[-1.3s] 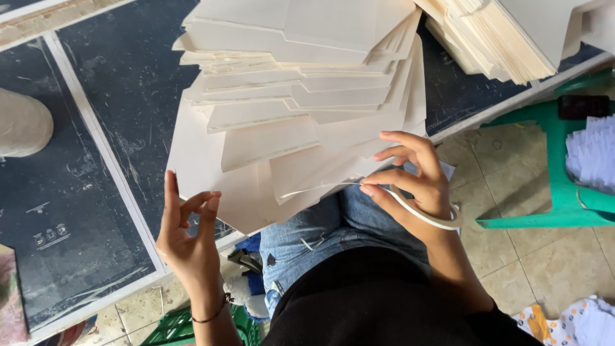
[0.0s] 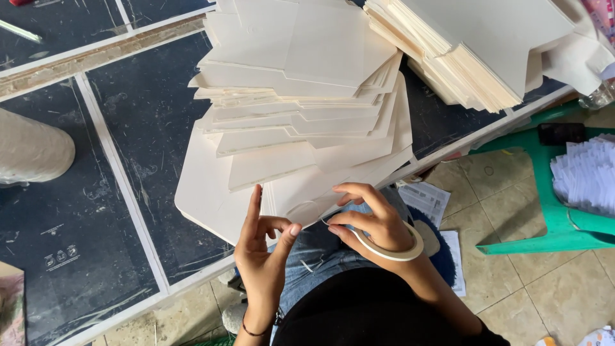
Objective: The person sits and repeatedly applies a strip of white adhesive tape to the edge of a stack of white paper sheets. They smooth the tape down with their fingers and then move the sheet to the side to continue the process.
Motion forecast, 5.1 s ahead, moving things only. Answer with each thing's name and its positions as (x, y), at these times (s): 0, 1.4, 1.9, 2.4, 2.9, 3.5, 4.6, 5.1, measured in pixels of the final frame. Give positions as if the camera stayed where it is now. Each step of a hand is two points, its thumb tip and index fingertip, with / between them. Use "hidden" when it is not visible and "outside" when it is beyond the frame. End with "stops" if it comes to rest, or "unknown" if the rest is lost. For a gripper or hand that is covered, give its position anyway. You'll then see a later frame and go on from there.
white tape roll: (389, 244) (389, 239) (391, 239) (392, 240) (392, 243) (383, 229) (351, 228) (370, 237)
left hand: (297, 226)/(253, 189) (294, 222)/(267, 196) (290, 223)/(280, 203) (299, 231)/(273, 204) (328, 225)/(312, 202) (324, 240)/(340, 224) (95, 260)/(37, 259) (318, 229)/(292, 191)
right hand: (331, 226)/(332, 222) (330, 222)/(334, 219) (333, 221)/(337, 218) (333, 223)/(337, 219) (337, 223)/(336, 221) (340, 224)/(338, 229) (314, 203)/(313, 190) (316, 240)/(323, 209)

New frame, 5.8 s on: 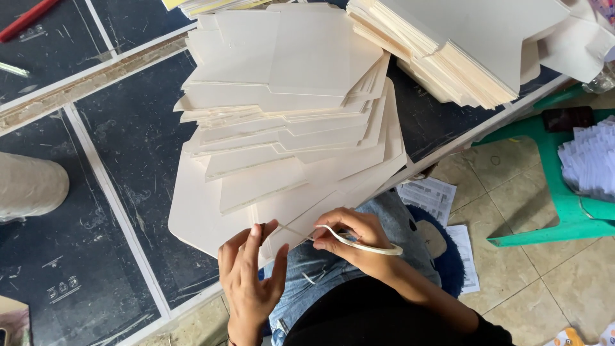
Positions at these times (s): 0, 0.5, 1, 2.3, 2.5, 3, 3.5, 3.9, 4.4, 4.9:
white tape roll: (367, 245) (371, 240) (370, 237) (372, 241) (368, 247) (370, 246) (377, 238) (374, 251) (379, 247) (399, 228)
left hand: (283, 243)/(253, 227) (295, 240)/(233, 219) (331, 254)/(279, 206) (292, 238)/(257, 212) (283, 242)/(268, 217) (288, 242)/(234, 213) (295, 247)/(239, 208) (277, 245)/(248, 215) (279, 245)/(219, 210) (244, 249)/(169, 226)
right hand: (314, 246)/(316, 229) (323, 238)/(328, 229) (327, 247)/(326, 231) (322, 244)/(326, 224) (317, 250)/(318, 232) (319, 246)/(321, 227) (324, 237)/(329, 217) (321, 248)/(327, 240) (330, 241)/(332, 232) (353, 216)/(354, 202)

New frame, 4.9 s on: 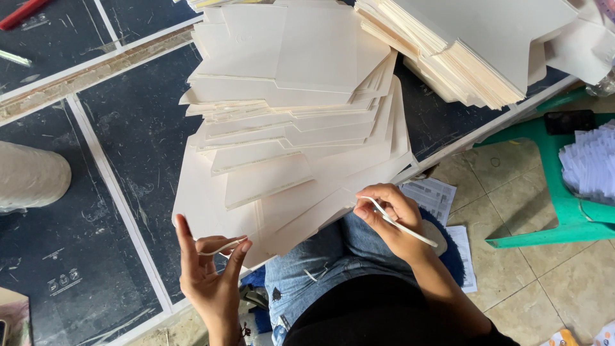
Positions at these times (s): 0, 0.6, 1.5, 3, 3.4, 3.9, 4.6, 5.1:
white tape roll: (406, 225) (415, 226) (422, 226) (443, 215) (386, 255) (390, 251) (380, 253) (386, 249)
left hand: (249, 245)/(174, 220) (226, 249)/(181, 224) (254, 246)/(186, 222) (290, 242)/(242, 214) (319, 248)/(298, 211) (313, 252)/(271, 207) (311, 246)/(275, 204) (319, 248)/(298, 210)
right hand: (359, 213)/(360, 199) (374, 205)/(374, 191) (387, 199)/(381, 195) (400, 183)/(419, 164) (325, 261)/(331, 220) (332, 255)/(336, 231) (323, 241)/(325, 225) (334, 233)/(334, 220)

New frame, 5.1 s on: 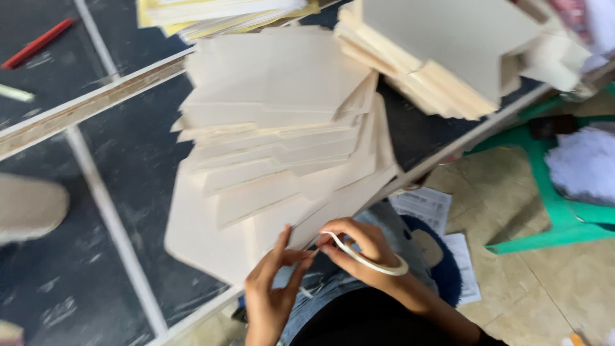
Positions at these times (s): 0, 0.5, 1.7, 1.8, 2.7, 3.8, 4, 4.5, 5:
white tape roll: (374, 259) (447, 222) (334, 248) (330, 237) (323, 244) (362, 209) (362, 208) (359, 227) (366, 236)
fanned stack of white paper sheets: (283, 144) (283, 144) (283, 144) (283, 144) (283, 144) (272, 152) (274, 154) (278, 158) (280, 166)
left hand: (310, 262)/(286, 226) (225, 253)/(197, 228) (273, 255)/(234, 238) (238, 244)/(191, 232) (256, 244)/(226, 209) (290, 209)/(264, 174) (273, 227)/(285, 193) (294, 230)/(299, 198) (273, 239)/(280, 204)
right hand: (323, 246)/(323, 234) (402, 199)/(404, 196) (291, 237)/(296, 231) (289, 224)/(295, 224) (270, 240)/(274, 224) (318, 190)/(318, 187) (319, 187)/(315, 183) (316, 199)/(317, 197) (322, 217)/(322, 212)

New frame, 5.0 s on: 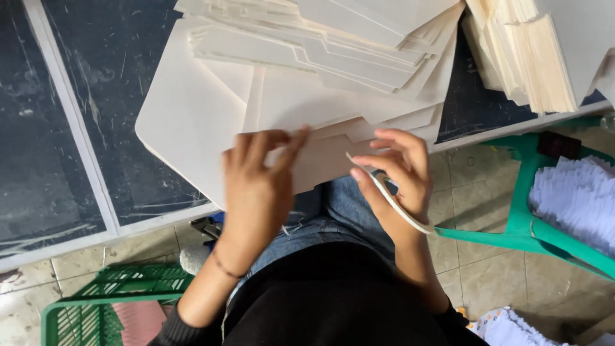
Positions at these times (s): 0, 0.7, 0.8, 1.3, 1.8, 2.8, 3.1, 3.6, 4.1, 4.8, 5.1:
white tape roll: (402, 206) (324, 219) (319, 216) (394, 202) (399, 190) (415, 182) (401, 184) (390, 206) (324, 219) (399, 188) (424, 199)
fanned stack of white paper sheets: (312, 72) (312, 72) (312, 72) (312, 72) (312, 72) (330, 61) (316, 72) (313, 81) (313, 81) (313, 81) (318, 71)
left hand: (281, 168)/(306, 131) (241, 190)/(227, 148) (242, 191)/(226, 145) (252, 190)/(236, 147) (282, 179)/(244, 137) (316, 78)/(382, 56) (296, 171)/(327, 139) (248, 162)/(274, 120) (255, 188)/(228, 140) (267, 178)/(247, 136) (311, 152)/(345, 118)
right hand: (355, 165)/(358, 159) (264, 198)/(265, 196) (260, 197)/(260, 194) (329, 178)/(337, 173) (348, 158)/(363, 161) (375, 125)/(380, 118) (354, 137)/(361, 124) (340, 166)/(340, 160) (263, 188)/(271, 188) (348, 155)/(360, 158) (367, 148)/(379, 152)

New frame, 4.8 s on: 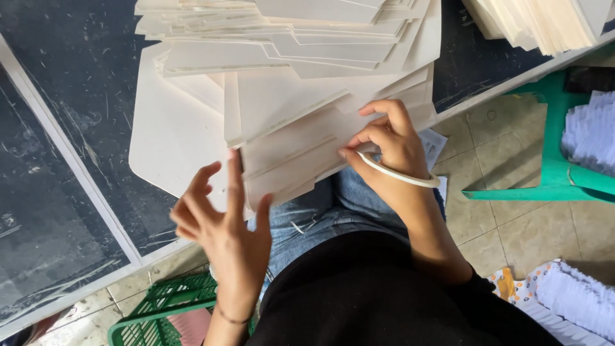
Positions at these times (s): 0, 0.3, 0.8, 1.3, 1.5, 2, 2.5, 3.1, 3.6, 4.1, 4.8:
white tape roll: (401, 173) (425, 182) (406, 158) (393, 177) (392, 187) (388, 189) (399, 196) (385, 166) (387, 155) (373, 196) (380, 192)
fanned stack of white paper sheets: (293, 77) (291, 70) (285, 60) (287, 64) (287, 68) (283, 63) (278, 46) (292, 49) (295, 65) stops
left hand: (266, 188)/(233, 154) (300, 155)/(325, 115) (269, 125)/(299, 79) (314, 163)/(331, 130) (315, 161)/(328, 129) (318, 154)/(333, 125) (292, 170)/(294, 132) (281, 173)/(219, 148) (273, 184)/(201, 177) (263, 191)/(222, 160) (270, 196)/(222, 154)
right hand: (341, 148)/(354, 150) (355, 141)/(369, 143) (347, 124)/(347, 124) (338, 134)/(346, 136) (347, 142)/(348, 141) (345, 144)/(345, 143) (349, 153)/(347, 146) (319, 136)/(320, 120) (317, 130)/(321, 115) (304, 186)/(300, 188) (312, 176)/(310, 161)

